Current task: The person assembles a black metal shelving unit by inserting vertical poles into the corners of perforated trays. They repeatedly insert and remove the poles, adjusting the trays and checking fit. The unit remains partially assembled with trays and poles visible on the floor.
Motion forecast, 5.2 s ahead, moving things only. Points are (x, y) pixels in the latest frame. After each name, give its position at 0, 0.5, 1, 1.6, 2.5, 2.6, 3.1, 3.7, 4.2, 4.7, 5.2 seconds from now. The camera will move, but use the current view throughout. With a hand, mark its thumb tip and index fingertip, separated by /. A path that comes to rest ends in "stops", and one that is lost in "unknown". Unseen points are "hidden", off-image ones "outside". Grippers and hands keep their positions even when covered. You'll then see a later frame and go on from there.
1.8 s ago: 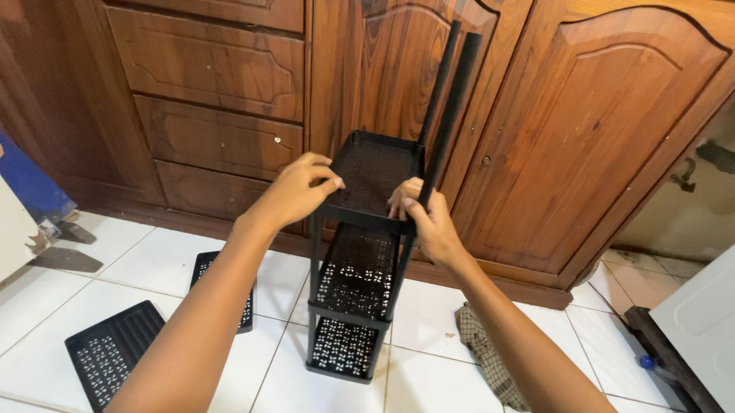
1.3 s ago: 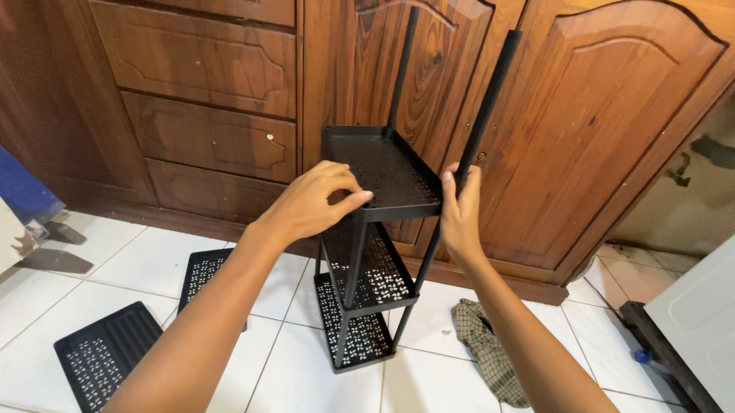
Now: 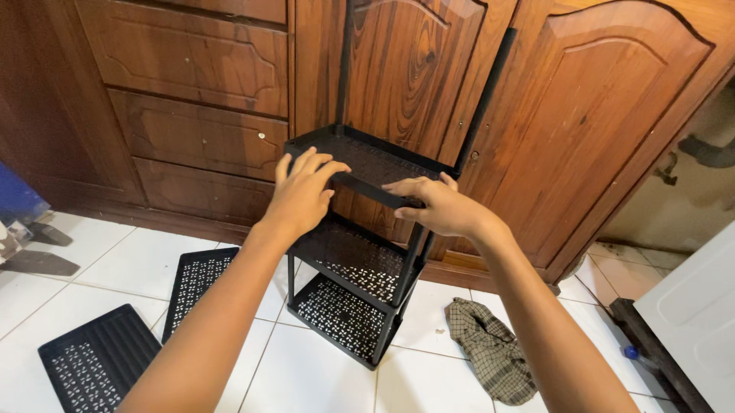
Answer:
black pole: hidden hidden hidden hidden hidden hidden (131, 380) (131, 386) (123, 325) (142, 228) (170, 160)
left hand: (330, 194)/(345, 171) (306, 191)/(318, 173) (290, 193)/(311, 175) (214, 213)/(236, 187) (81, 321)/(93, 299) (88, 338)/(99, 317) (129, 381)/(113, 365) (136, 385)/(107, 388) (137, 329)/(124, 323) (160, 251)/(150, 229) (195, 203)/(195, 182)
right hand: (396, 212)/(386, 192) (445, 202)/(438, 186) (416, 201)/(418, 183) (314, 213)/(310, 177) (157, 307)/(145, 270) (151, 317)/(138, 282) (154, 366)/(130, 346) (153, 392)/(129, 386) (142, 347)/(137, 333) (171, 282)/(166, 256) (200, 229)/(196, 201)

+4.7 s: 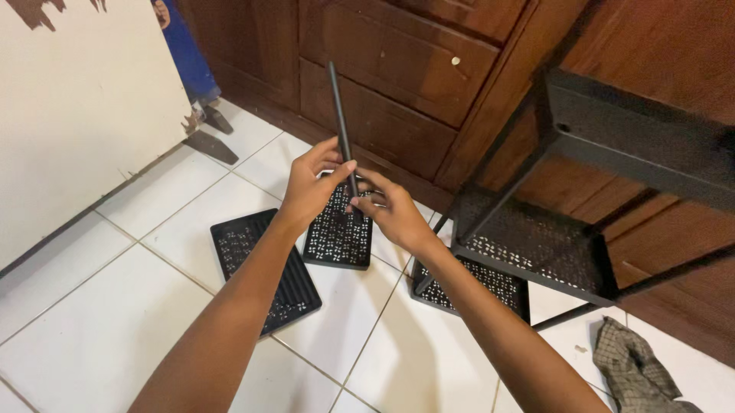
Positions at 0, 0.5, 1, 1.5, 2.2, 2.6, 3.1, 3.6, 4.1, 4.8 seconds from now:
black tiered shelving unit: (551, 235) (551, 235) (551, 235) (542, 221) (554, 228) (566, 229) (573, 239) stops
black pole: (343, 135) (452, 59) (615, 8) outside outside outside outside outside outside outside
left hand: (352, 165)/(343, 138) (457, 127)/(457, 97) (598, 109)/(591, 88) (644, 61)/(639, 37) (614, 59)/(617, 27) (615, 62)/(622, 34) (604, 81)/(619, 49) (633, 66)/(621, 74) outside/(625, 80) outside/(627, 65)
right hand: (358, 204)/(354, 173) (446, 161)/(445, 123) (567, 157)/(568, 116) (618, 177)/(616, 134) (622, 177)/(609, 140) (618, 174)/(607, 140) outside outside outside outside

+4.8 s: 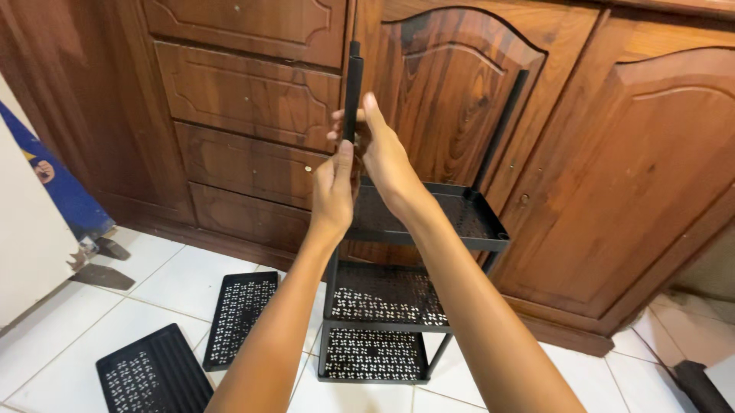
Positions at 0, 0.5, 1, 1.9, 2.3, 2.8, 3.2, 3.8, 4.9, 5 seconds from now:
black tiered shelving unit: (393, 287) (395, 287) (394, 286) (373, 306) (361, 314) (342, 323) (309, 331) (297, 329) (295, 335) (293, 336)
black pole: (348, 140) (346, 141) (343, 138) (288, 146) (266, 151) (243, 157) (222, 163) (205, 177) (213, 182) (205, 181)
left hand: (342, 145)/(357, 175) (344, 143)/(352, 175) (352, 166)/(355, 172) (307, 186)/(307, 184) (282, 215)/(283, 199) (257, 243)/(248, 192) (229, 246)/(229, 211) (211, 219)/(221, 228) (215, 223)/(228, 228) (210, 223)/(221, 221)
right hand: (372, 101)/(337, 121) (372, 221)/(382, 218) (393, 243)/(369, 215) (360, 256)/(328, 229) (348, 261)/(314, 236) (323, 269)/(288, 243) (300, 285)/(264, 255) (285, 298)/(248, 263) (274, 302)/(252, 269) (285, 301)/(247, 270)

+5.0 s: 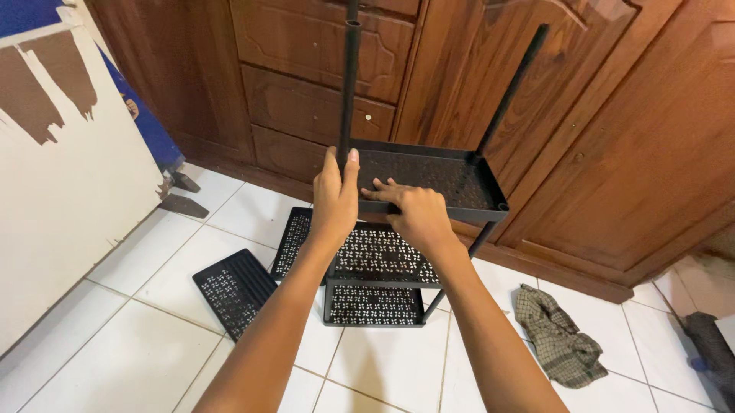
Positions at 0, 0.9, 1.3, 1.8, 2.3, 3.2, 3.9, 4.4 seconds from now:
black tiered shelving unit: (390, 245) (386, 273) (381, 280) (380, 282) (372, 305) (363, 294) (393, 281) (394, 277)
black pole: (347, 117) (331, 135) (328, 142) (326, 145) (306, 155) (295, 145) (345, 133) (347, 129)
left hand: (356, 151)/(350, 151) (341, 169)/(340, 178) (334, 177)/(328, 174) (332, 179)/(336, 188) (314, 165)/(321, 174) (303, 147)/(303, 187) (342, 158)/(359, 171) (346, 163)/(357, 175)
right hand: (392, 217)/(365, 191) (389, 240)/(355, 211) (387, 246)/(351, 219) (387, 252)/(350, 222) (360, 267)/(340, 233) (338, 264)/(327, 226) (402, 240)/(359, 209) (398, 240)/(361, 208)

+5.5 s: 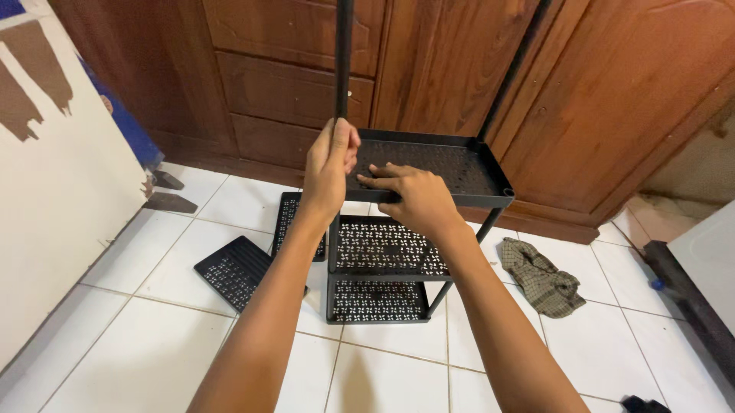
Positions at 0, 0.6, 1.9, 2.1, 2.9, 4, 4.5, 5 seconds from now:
black pole: (342, 92) (338, 106) (338, 104) (338, 105) (337, 105) (338, 109) (333, 108) (331, 110)
left hand: (338, 117)/(354, 144) (335, 74)/(351, 113) outside/(346, 69) outside/(340, 66) outside/(335, 63) (342, 146)/(343, 135) (340, 143)/(342, 125) (338, 146)/(338, 133)
right hand: (385, 210)/(362, 178) (381, 215)/(355, 184) (342, 204)/(349, 182) (344, 201)/(349, 182) (339, 201)/(346, 182) (344, 199)/(354, 181) (387, 203)/(384, 183) (409, 198)/(413, 189)

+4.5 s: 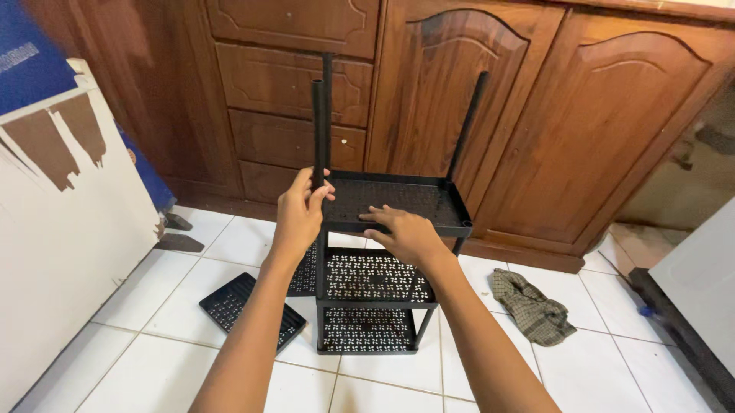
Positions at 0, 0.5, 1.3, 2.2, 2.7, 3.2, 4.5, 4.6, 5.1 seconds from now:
black tiered shelving unit: (381, 268) (380, 273) (375, 268) (380, 263) (419, 264) (419, 261) (398, 260) (397, 259) (390, 252)
black pole: (319, 158) (317, 160) (314, 158) (319, 152) (374, 149) (375, 152) (352, 138) (347, 139) (340, 139)
left hand: (325, 185)/(326, 171) (323, 188)/(324, 178) (323, 178)/(322, 181) (327, 166)/(335, 179) (382, 163)/(386, 178) (384, 141)/(390, 162) (360, 124)/(367, 142) (355, 127)/(357, 130) (349, 141)/(353, 157)
right hand: (366, 234)/(365, 218) (385, 229)/(390, 222) (385, 229)/(389, 223) (389, 229)/(394, 221) (435, 229)/(440, 221) (423, 222)/(427, 217) (398, 222)/(404, 216) (393, 221)/(399, 215) (388, 216)/(392, 209)

